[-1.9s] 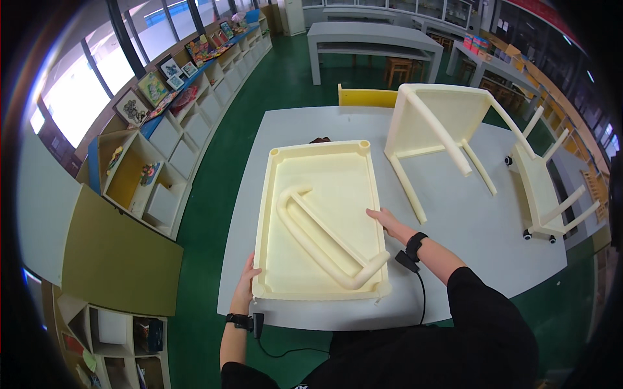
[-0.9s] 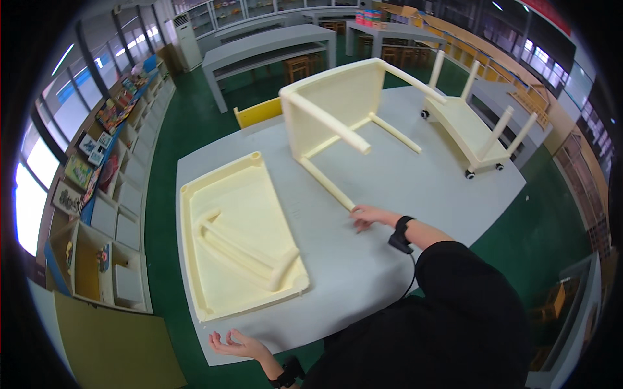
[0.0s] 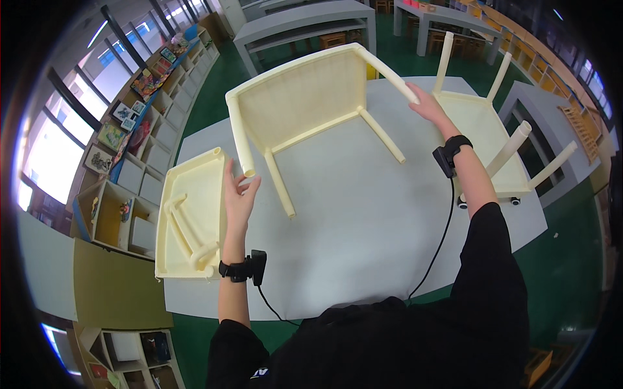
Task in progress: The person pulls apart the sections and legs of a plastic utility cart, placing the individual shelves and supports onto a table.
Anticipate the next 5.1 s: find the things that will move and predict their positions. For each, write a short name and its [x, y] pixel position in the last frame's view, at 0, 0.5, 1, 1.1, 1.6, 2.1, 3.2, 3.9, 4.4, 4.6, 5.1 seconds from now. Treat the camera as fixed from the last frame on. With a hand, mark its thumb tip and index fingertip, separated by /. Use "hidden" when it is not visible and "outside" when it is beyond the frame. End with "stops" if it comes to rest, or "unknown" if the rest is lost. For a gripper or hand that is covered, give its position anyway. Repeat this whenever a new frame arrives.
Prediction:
shallow cream cart shelf: [304, 97] [301, 101] [324, 134] [327, 140] [353, 154] [349, 186] [333, 191] stops
cream plastic tube leg: [386, 71] [392, 67] [419, 62] [424, 65] [441, 93] [424, 104] [388, 154] [196, 251] [188, 210] [194, 203] [195, 190]
cream plastic tube leg: [383, 135] [380, 152] [415, 196] [419, 202] [431, 221] [420, 218] [340, 250] stops
cream plastic tube leg: [279, 184] [266, 188] [265, 229] [267, 235] [252, 188] [247, 171] [220, 167] stops
cream plastic tube leg: [239, 134] [233, 135] [232, 117] [231, 117] [271, 83] [304, 103] stops
left hand: [259, 180]/[230, 163] [242, 176]/[238, 151] [222, 136]/[219, 122] [218, 131]/[214, 118] [232, 219]/[222, 202] [426, 249]/[414, 212] [308, 247]/[290, 221] [220, 245]/[218, 244] [195, 202]/[197, 205] [203, 200]/[192, 197] [204, 190]/[198, 190]
right hand: [407, 100]/[406, 78] [412, 84]/[416, 76] [436, 50]/[435, 46] [439, 52]/[440, 48] [446, 70]/[447, 69] [434, 70]/[435, 70] [464, 224]/[474, 197] [324, 309]/[304, 313] [399, 279]/[390, 274] [429, 286]/[424, 277] [423, 277]/[422, 268]

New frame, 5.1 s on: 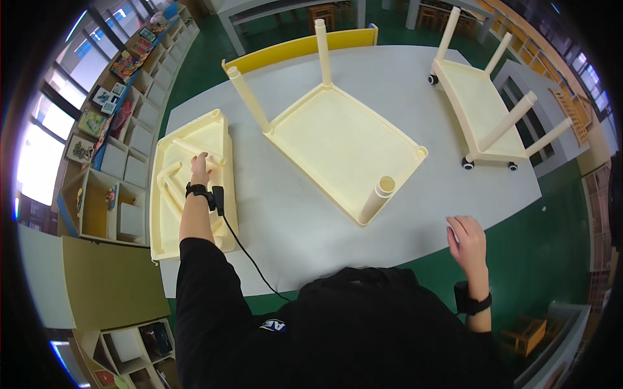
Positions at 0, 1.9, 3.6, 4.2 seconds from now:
shallow cream cart shelf: [346, 149] [341, 164] [352, 163] [352, 163]
cream plastic tube leg: [376, 201] [287, 211] [300, 224] [308, 233]
cream plastic tube leg: [323, 53] [368, 67] [380, 67] [380, 67]
left hand: [206, 153]/[197, 154] [298, 208]/[295, 210] [315, 245]/[303, 238] [323, 250]/[316, 244]
right hand: [452, 230]/[451, 220] [360, 231]/[375, 221] [329, 244]/[305, 227] unknown

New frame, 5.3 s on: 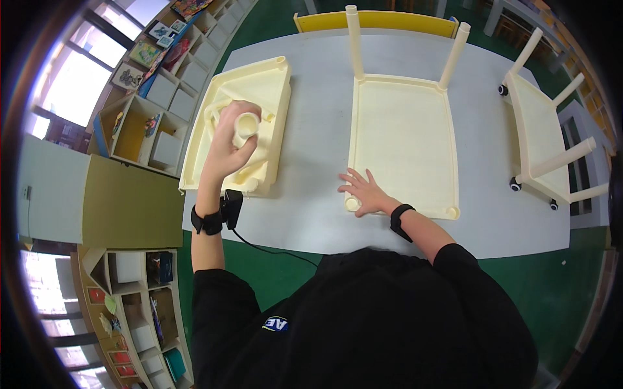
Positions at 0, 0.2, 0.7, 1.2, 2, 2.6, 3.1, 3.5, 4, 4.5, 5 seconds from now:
curved cream cart handle: [214, 122] [214, 122] [214, 122] [214, 122] [215, 150] [221, 162] [224, 164] [218, 167] [219, 168] [214, 171] [208, 173]
cream plastic tube leg: [245, 124] [239, 121] [239, 113] stops
left hand: [249, 139]/[252, 119] [240, 139]/[251, 128] [239, 131]/[250, 126] [239, 125]/[252, 109] [232, 147]/[234, 147] [234, 153]/[234, 150] [233, 155]/[244, 145] [230, 172]/[230, 170] [235, 169]/[234, 173] [220, 175]/[218, 178] [211, 178]/[210, 180]

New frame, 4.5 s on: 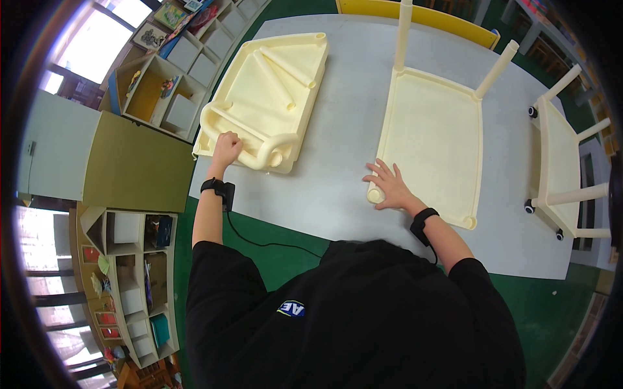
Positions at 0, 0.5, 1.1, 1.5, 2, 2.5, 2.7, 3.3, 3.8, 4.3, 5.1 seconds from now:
shallow cream cart shelf: [432, 143] [432, 143] [432, 143] [432, 143] [432, 143] [432, 143] [432, 143] [438, 160] [473, 175] [462, 189] [462, 189]
cream plastic tube leg: [274, 79] [274, 79] [274, 79] [274, 79] [274, 79] [276, 83] [275, 78] [289, 65] stops
cream plastic tube leg: [403, 33] [403, 33] [403, 33] [403, 33] [403, 33] [403, 33] [403, 33] [404, 45] [412, 89] [396, 148] [399, 144]
cream plastic tube leg: [496, 69] [496, 69] [496, 69] [496, 69] [496, 69] [496, 69] [496, 69] [498, 72] [497, 72] [468, 77] [471, 75]
left hand: [240, 143]/[237, 146] [229, 145]/[228, 147] [234, 146]/[234, 144] [224, 122]/[218, 123] [271, 81]/[297, 61] [271, 99]/[280, 73] [268, 81]/[273, 67] [347, 59]/[347, 37] [441, 81]/[435, 75] [414, 152]/[406, 145] [417, 148]/[406, 147]

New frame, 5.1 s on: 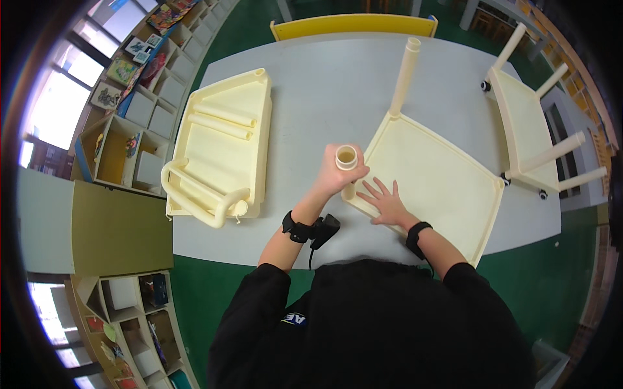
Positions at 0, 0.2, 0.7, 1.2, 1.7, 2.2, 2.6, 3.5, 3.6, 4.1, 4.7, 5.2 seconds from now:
shallow cream cart shelf: [430, 185] [429, 187] [425, 186] [425, 184] [424, 183] [422, 182] [419, 183] [421, 188] [421, 191] [425, 192] [407, 150] [415, 158]
cream plastic tube leg: [347, 172] [347, 173] [348, 173] [275, 142] [243, 135] [206, 147] [207, 145] [238, 141] stops
cream plastic tube leg: [404, 77] [404, 77] [404, 77] [404, 77] [404, 77] [404, 77] [404, 77] [421, 79] [426, 81] [365, 94] [317, 120] [337, 156]
left hand: [368, 168]/[357, 171] [364, 170]/[355, 172] [359, 168]/[350, 172] [281, 121]/[270, 121] [259, 134]/[259, 111] [216, 150]/[226, 142] [219, 154]/[229, 143] [368, 84]/[365, 51] [396, 67]/[391, 42] [375, 72]/[367, 72] [314, 102]/[310, 97] [333, 148]/[326, 133]
right hand: [376, 224]/[358, 194] [375, 223]/[358, 193] [375, 223]/[355, 195] [370, 225]/[351, 197] [371, 221]/[353, 193] [370, 221]/[351, 193] [369, 222]/[350, 193] [365, 222]/[350, 196] [366, 232]/[349, 207] [379, 243]/[358, 235] [430, 200]/[428, 195] [386, 225]/[380, 207]

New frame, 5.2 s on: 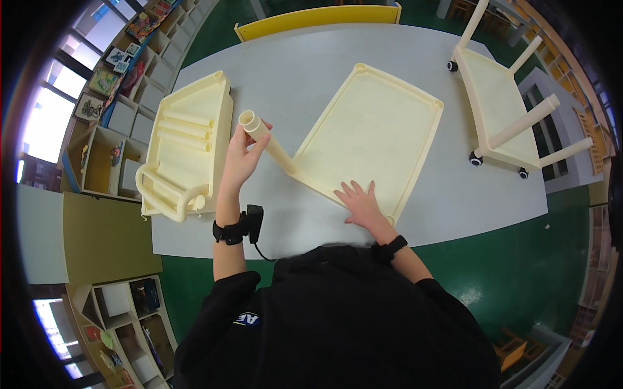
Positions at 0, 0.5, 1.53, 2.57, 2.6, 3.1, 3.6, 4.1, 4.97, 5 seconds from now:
shallow cream cart shelf: [370, 141] [367, 148] [372, 145] [361, 142] [361, 142] [353, 139] stops
cream plastic tube leg: [268, 143] [308, 212] [316, 225] [292, 201] [291, 201] [281, 197] [275, 195] stops
left hand: [269, 136]/[263, 123] [322, 227]/[322, 209] [339, 242]/[325, 238] [314, 211]/[297, 214] [313, 209]/[296, 214] [301, 200]/[288, 207] [294, 194]/[283, 205] [288, 191]/[279, 202] [278, 187]/[269, 201] [278, 187]/[269, 201]
right hand: [346, 213]/[338, 194] [383, 223]/[373, 205] [334, 225]/[311, 201] [323, 224]/[302, 200] [323, 224]/[302, 200] [317, 221]/[295, 199] unknown

